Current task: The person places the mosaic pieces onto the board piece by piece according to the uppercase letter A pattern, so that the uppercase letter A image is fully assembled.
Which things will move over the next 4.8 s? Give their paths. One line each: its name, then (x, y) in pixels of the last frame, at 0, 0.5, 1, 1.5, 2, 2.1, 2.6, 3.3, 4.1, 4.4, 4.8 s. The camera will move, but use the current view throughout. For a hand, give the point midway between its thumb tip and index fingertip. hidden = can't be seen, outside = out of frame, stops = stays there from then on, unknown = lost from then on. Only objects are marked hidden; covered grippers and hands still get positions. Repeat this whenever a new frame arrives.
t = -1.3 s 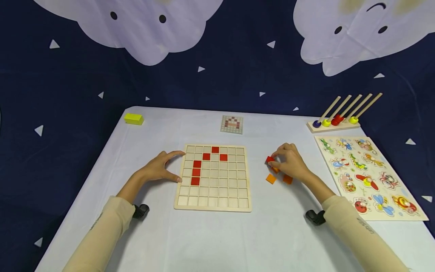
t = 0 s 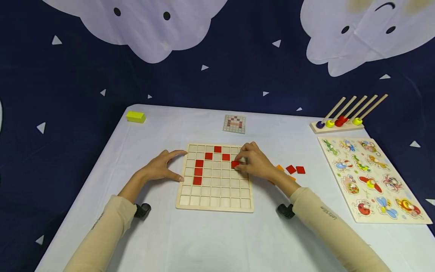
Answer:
red square mosaic tile: (291, 169) (291, 169) (291, 169) (291, 169) (292, 169) (292, 169) (277, 167) (244, 171) (234, 173) stops
right hand: (236, 166) (235, 167) (255, 161) (290, 168) (294, 172) (294, 172) (278, 169) (246, 173) (236, 176) (246, 172) (277, 172)

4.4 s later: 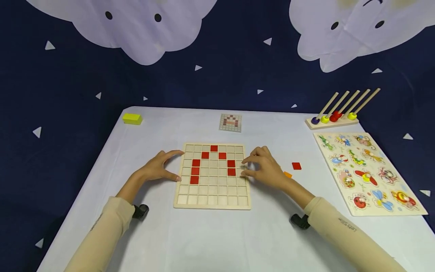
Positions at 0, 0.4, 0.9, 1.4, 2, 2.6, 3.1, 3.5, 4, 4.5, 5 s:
red square mosaic tile: (296, 165) (297, 166) (297, 166) (297, 167) (272, 173) (246, 178) (233, 180) stops
right hand: (242, 170) (273, 168) (297, 167) (299, 169) (275, 175) (247, 180) (235, 182) (233, 183) (234, 180) (260, 177) (270, 178)

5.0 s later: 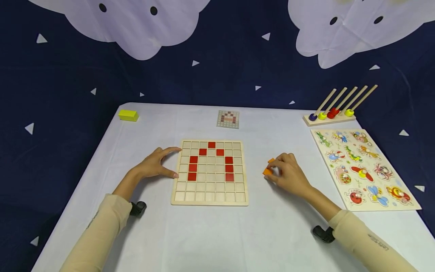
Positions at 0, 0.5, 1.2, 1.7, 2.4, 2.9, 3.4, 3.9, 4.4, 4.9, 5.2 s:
orange square mosaic tile: (267, 172) (266, 174) (236, 168) (216, 169) (202, 167) stops
right hand: (268, 174) (268, 176) (238, 172) (217, 171) (204, 169) (203, 170) (219, 167) (254, 163) (272, 164) (275, 165) (272, 165)

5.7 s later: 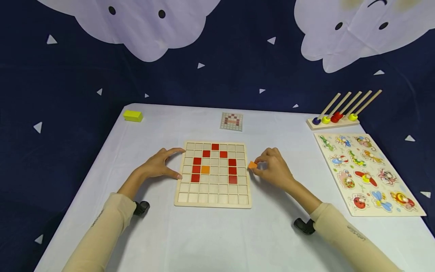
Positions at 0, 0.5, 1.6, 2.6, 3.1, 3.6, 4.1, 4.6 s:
orange square mosaic tile: (252, 165) (233, 167) (214, 170) stops
orange square mosaic tile: (287, 176) (287, 176) (287, 176) (287, 176) (287, 176) (287, 176) (279, 175) (254, 171)
right hand: (255, 168) (235, 171) (216, 173) (272, 177) (289, 178) (291, 179) (282, 177) (256, 175)

